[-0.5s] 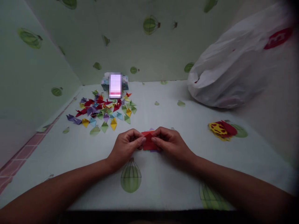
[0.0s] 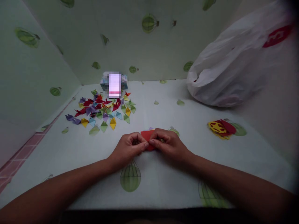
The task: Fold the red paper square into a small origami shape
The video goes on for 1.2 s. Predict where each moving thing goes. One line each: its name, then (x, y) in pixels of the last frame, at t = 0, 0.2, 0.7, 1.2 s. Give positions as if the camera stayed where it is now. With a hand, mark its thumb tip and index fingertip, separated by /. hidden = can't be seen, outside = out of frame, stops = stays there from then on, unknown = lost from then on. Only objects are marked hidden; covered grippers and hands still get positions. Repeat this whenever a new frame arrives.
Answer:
small folded red paper: (148, 138) (148, 139) (148, 138) (144, 131)
left hand: (150, 144)/(144, 148) (148, 141)/(142, 146) (146, 139)/(142, 144) (142, 130)/(138, 136)
right hand: (149, 140)/(154, 148) (152, 134)/(158, 145) (152, 138)/(158, 147) (155, 130)/(160, 139)

